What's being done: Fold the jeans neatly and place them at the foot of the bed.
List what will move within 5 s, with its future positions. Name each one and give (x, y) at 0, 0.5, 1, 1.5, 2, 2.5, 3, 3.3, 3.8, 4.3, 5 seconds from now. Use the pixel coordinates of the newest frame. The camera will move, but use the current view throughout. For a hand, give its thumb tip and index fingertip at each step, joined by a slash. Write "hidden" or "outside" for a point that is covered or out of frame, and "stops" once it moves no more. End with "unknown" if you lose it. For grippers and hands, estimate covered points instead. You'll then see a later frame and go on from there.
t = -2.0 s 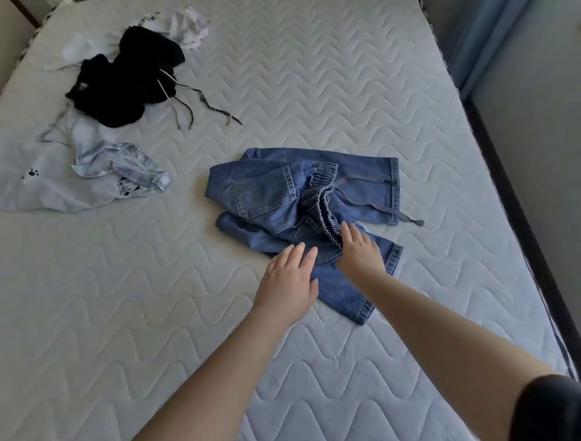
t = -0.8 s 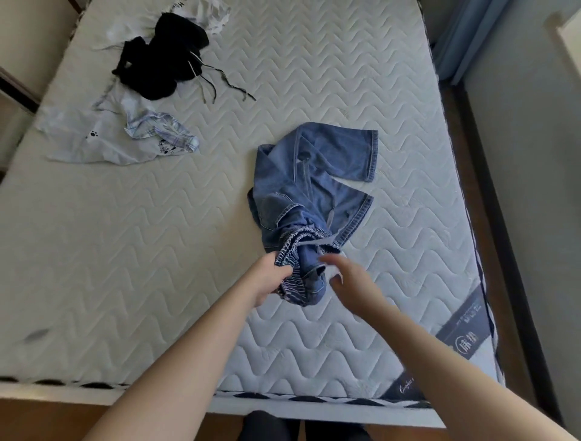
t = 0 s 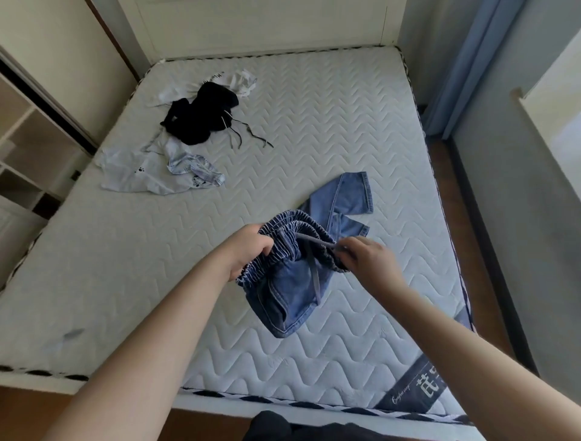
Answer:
blue denim jeans: (304, 255) (296, 256) (287, 264) (308, 280) (275, 303) (204, 257) (159, 129) outside (142, 64) (110, 102) (170, 154)
left hand: (264, 252)/(277, 247) (259, 240)/(278, 232) (273, 248)/(273, 238) (242, 285)/(250, 271) (209, 272)/(231, 259) (31, 126)/(35, 82) unknown
right hand: (338, 250)/(339, 246) (325, 253)/(331, 220) (340, 249)/(334, 218) (345, 285)/(356, 260) (334, 290)/(348, 278) (324, 146)/(347, 91) unknown

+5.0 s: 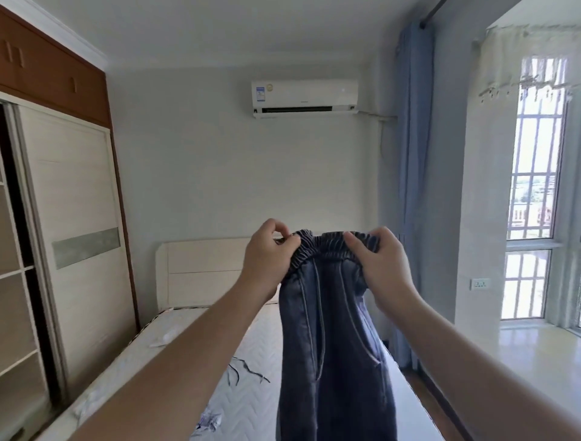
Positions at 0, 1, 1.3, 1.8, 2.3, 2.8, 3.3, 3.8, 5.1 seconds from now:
blue denim jeans: (334, 350) (332, 358) (328, 363) (330, 371) (341, 373) (341, 401) outside outside outside
left hand: (297, 235)/(289, 238) (315, 245)/(315, 261) (314, 251)/(318, 270) (312, 256)/(315, 264) (308, 269)/(307, 258) (315, 317)/(319, 252) (320, 344)/(317, 326) (300, 354)/(302, 335) outside
right hand: (346, 232)/(365, 249) (348, 256)/(332, 268) (338, 265)/(322, 250) (380, 267)/(362, 259) (347, 282)/(349, 275) (316, 296)/(323, 285) (370, 382)/(365, 380) outside (455, 409)/(455, 426)

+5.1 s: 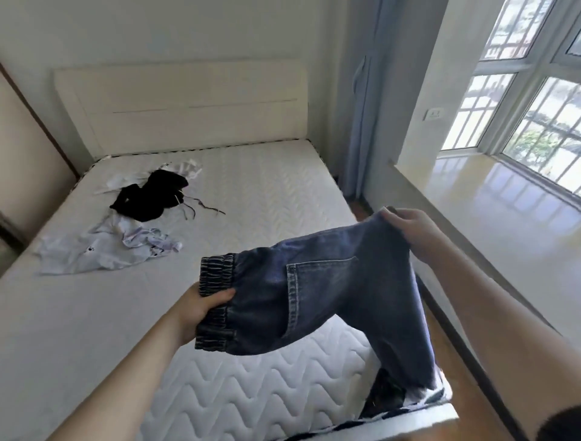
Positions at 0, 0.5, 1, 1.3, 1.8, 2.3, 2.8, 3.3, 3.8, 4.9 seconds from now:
blue denim jeans: (354, 277) (287, 331) (192, 367) (176, 381) (165, 365) (178, 369) (178, 369) (178, 369) (197, 364) (155, 366)
left hand: (237, 296)/(237, 287) (175, 403)/(174, 400) (55, 432)/(58, 435) (44, 427)/(37, 425) (28, 403)/(17, 405) (104, 407)/(100, 386) (140, 392)/(146, 375) (230, 387)/(240, 367) (260, 384)/(262, 375) (111, 345)/(110, 353)
right hand: (379, 211)/(375, 224) (277, 291)/(285, 301) (177, 325)/(176, 330) (167, 338)/(166, 336) (144, 321)/(146, 321) (135, 383)/(135, 363) (186, 374)/(192, 358) (284, 380)/(294, 359) (314, 380)/(320, 378) (162, 363)/(161, 353)

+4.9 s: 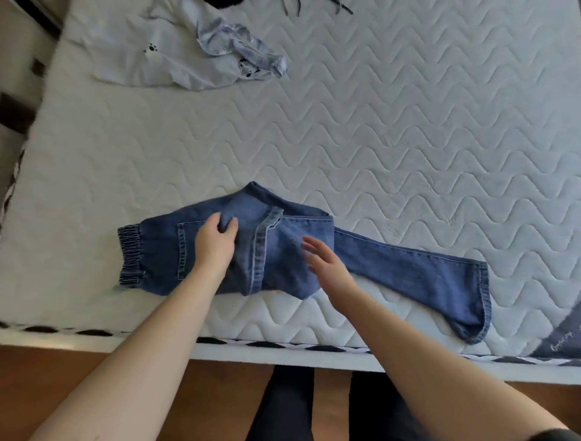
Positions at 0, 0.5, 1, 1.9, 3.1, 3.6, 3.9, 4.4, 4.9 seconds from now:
blue denim jeans: (286, 250) (270, 244) (294, 245) (345, 243) (352, 268) (341, 270) (338, 272) (349, 277) (338, 274)
left hand: (234, 219)/(233, 227) (156, 234)/(158, 224) (333, 254)/(342, 241) (474, 262)/(475, 263) (496, 208)/(494, 208) (477, 216)/(466, 202) (473, 209)/(471, 208) (500, 206)/(499, 202) (506, 200)/(505, 193)
right hand: (307, 258)/(301, 241) (308, 260)/(300, 242) (393, 272)/(390, 252) (502, 299)/(497, 299) (517, 286)/(524, 290) (517, 271)/(517, 281) (521, 281)/(521, 289) (529, 272)/(532, 280) (532, 269)/(543, 279)

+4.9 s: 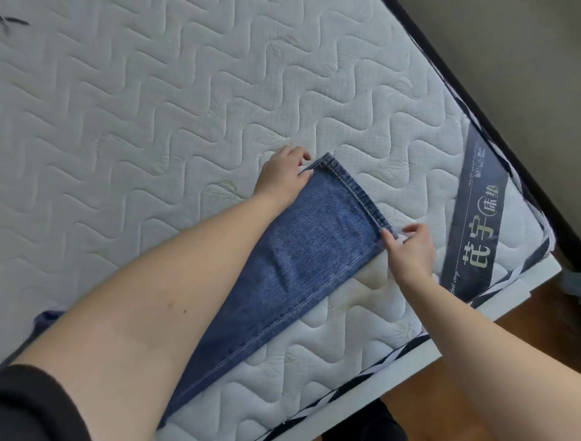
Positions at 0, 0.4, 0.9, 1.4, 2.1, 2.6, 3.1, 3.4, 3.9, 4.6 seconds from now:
blue denim jeans: (222, 332) (202, 318) (202, 318) (187, 322) (176, 329) (174, 343) (164, 350) (210, 328) (229, 328) (255, 315)
left hand: (308, 169)/(306, 159) (154, 270)/(162, 258) (36, 415)/outside outside outside/(81, 429) (79, 383)/(88, 369) (202, 258)/(206, 252) (293, 191)/(291, 190) (317, 169)/(309, 171) (361, 166)/(353, 161)
right hand: (383, 228)/(400, 231) (234, 285)/(232, 277) (151, 360)/(154, 337) (83, 398)/(94, 352) (5, 430)/(28, 428) (98, 396)/(120, 410) (275, 305)/(291, 316) (354, 253)/(365, 261) (378, 229)/(385, 232) (409, 230)/(428, 229)

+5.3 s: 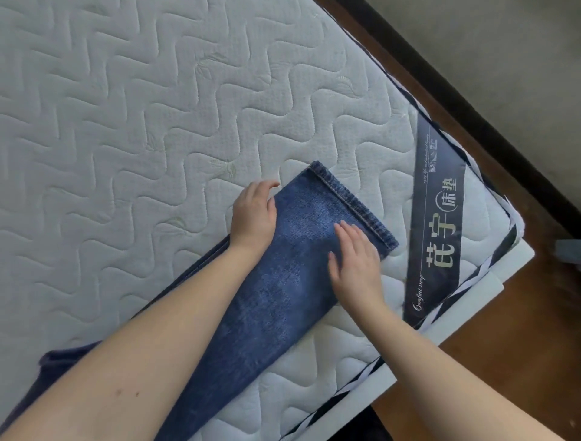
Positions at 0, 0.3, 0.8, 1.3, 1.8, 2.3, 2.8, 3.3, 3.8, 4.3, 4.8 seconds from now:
blue denim jeans: (213, 346) (213, 346) (213, 346) (213, 346) (194, 352) (202, 350) (197, 353) (196, 353) (200, 349) (197, 353) (203, 346)
left hand: (267, 201)/(273, 185) (216, 296)/(218, 275) (178, 354)/(164, 327) (72, 374)/(56, 351) (73, 364)/(78, 359) (80, 351)/(68, 350) (65, 350)/(53, 354) (55, 363)/(50, 371) (52, 359)/(57, 363) (50, 362)/(50, 360) (60, 354)/(63, 353)
right hand: (334, 254)/(340, 226) (262, 296)/(252, 270) (294, 259)/(308, 227) (130, 360)/(121, 326) (119, 352)/(112, 348) (118, 327)/(139, 317) (118, 323)/(128, 321) (119, 341)/(121, 327) (138, 330)/(144, 317) (124, 338)/(121, 328) (150, 314)/(157, 301)

